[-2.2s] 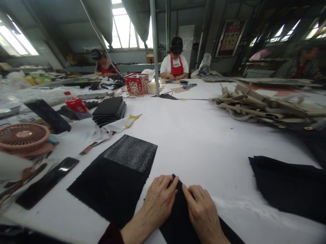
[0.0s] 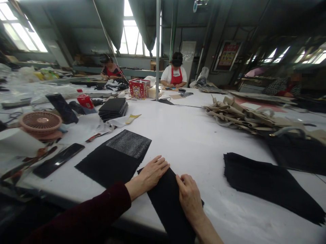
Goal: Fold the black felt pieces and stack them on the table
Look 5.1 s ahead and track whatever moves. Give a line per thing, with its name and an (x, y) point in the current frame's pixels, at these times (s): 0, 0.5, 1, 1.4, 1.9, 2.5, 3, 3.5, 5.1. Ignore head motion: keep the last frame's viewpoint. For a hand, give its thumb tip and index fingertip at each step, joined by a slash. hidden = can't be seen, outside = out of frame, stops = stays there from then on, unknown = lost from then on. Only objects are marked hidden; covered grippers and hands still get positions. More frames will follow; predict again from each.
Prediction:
black felt piece: (168, 199) (169, 200) (169, 200) (170, 201) (173, 202) (172, 205) (171, 205) (172, 207) (215, 204)
left hand: (163, 173)/(171, 166) (165, 177)/(174, 170) (169, 180)/(179, 175) (171, 183)/(183, 179) (174, 187)/(186, 184) (178, 193)/(191, 190) (181, 197)/(197, 197) (181, 198)/(197, 198) unknown
right hand: (181, 182)/(175, 176) (186, 190)/(179, 181) (191, 196)/(184, 187) (196, 202)/(188, 191) (201, 207)/(193, 195) (205, 211)/(195, 199) (207, 215)/(198, 203) (217, 221)/(206, 211) (251, 220)/(241, 208)

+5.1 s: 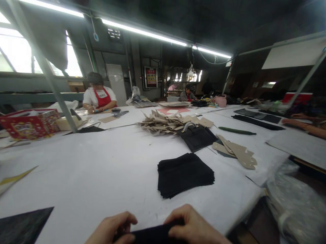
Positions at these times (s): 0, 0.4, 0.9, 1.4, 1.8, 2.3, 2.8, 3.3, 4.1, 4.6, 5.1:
black felt piece: (154, 235) (185, 178) (189, 169) stops
black felt piece: (13, 236) (13, 236) (13, 236) hidden hidden hidden hidden outside outside outside outside
right hand: (171, 233)/(165, 225) (192, 159)/(189, 156) unknown

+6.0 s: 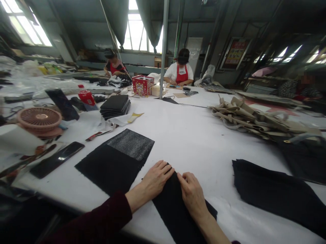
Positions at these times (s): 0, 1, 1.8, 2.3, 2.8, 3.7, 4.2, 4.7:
black felt piece: (175, 209) (186, 220) (194, 224) (197, 229) (201, 234) (201, 230) (198, 226) (194, 222)
left hand: (168, 178)/(176, 170) (175, 186)/(186, 181) (177, 189)/(190, 186) (182, 195)/(196, 192) (187, 201)/(203, 199) (190, 206)/(212, 208) stops
right hand: (182, 180)/(176, 174) (198, 199)/(191, 191) (208, 208)/(199, 200) (211, 212)/(202, 204) (217, 219)/(207, 211) (233, 233)/(224, 231) (222, 227)/(211, 211) (239, 234)/(223, 217)

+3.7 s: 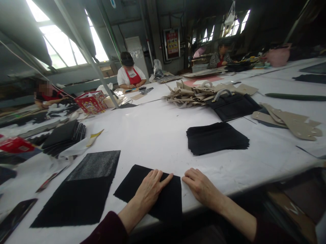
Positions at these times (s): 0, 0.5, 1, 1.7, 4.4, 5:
black felt piece: (157, 194) (157, 192) (157, 192) (160, 194) (215, 138) (215, 138)
black felt piece: (75, 201) (75, 201) (75, 201) (75, 201) (74, 202) (66, 206)
left hand: (158, 183)/(174, 174) (160, 184)/(173, 174) (159, 184)/(173, 174) (147, 178)/(155, 170) (94, 188)/(98, 189) (85, 190)/(92, 188)
right hand: (188, 181)/(184, 184) (182, 182)/(173, 177) (190, 179)/(178, 175) (182, 183)/(171, 174) (150, 154)/(150, 150) (97, 182)/(93, 183)

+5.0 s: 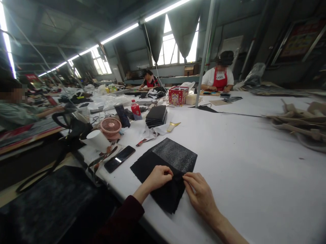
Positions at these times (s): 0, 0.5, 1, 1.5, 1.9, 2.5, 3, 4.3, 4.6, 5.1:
black felt piece: (157, 179) (157, 183) (157, 189) outside outside (232, 235) (229, 231) outside outside outside
right hand: (187, 182)/(181, 178) (181, 183)/(178, 186) (205, 181)/(194, 183) (246, 213)/(241, 210) (234, 207)/(225, 198) (232, 207)/(224, 195) (231, 207)/(223, 194) (244, 220)/(233, 207) (251, 227)/(239, 214) (264, 243)/(250, 229)

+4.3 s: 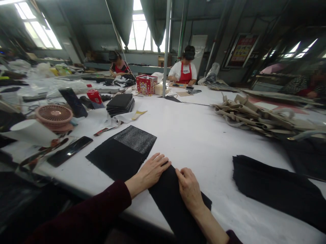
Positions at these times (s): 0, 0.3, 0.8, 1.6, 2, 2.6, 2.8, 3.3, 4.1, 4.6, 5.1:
black felt piece: (172, 202) (174, 203) (176, 205) (179, 207) (181, 207) (182, 206) (182, 205) (182, 212) (183, 208) (181, 206) (180, 207)
left hand: (164, 169)/(173, 164) (164, 171)/(175, 165) (166, 175)/(179, 170) (172, 180)/(187, 178) (177, 184)/(190, 183) (182, 192)/(199, 190) (186, 196)/(200, 193) (187, 198)/(204, 195) (188, 199)/(207, 198) (176, 189)/(193, 186) (173, 189)/(190, 186)
right hand: (179, 175)/(174, 169) (183, 178)/(178, 173) (189, 186)/(183, 180) (200, 196)/(192, 190) (202, 200)/(195, 193) (207, 205)/(200, 198) (210, 207)/(201, 201) (213, 210)/(204, 201) (225, 218)/(215, 199) (218, 224)/(210, 204) (201, 209)/(198, 194)

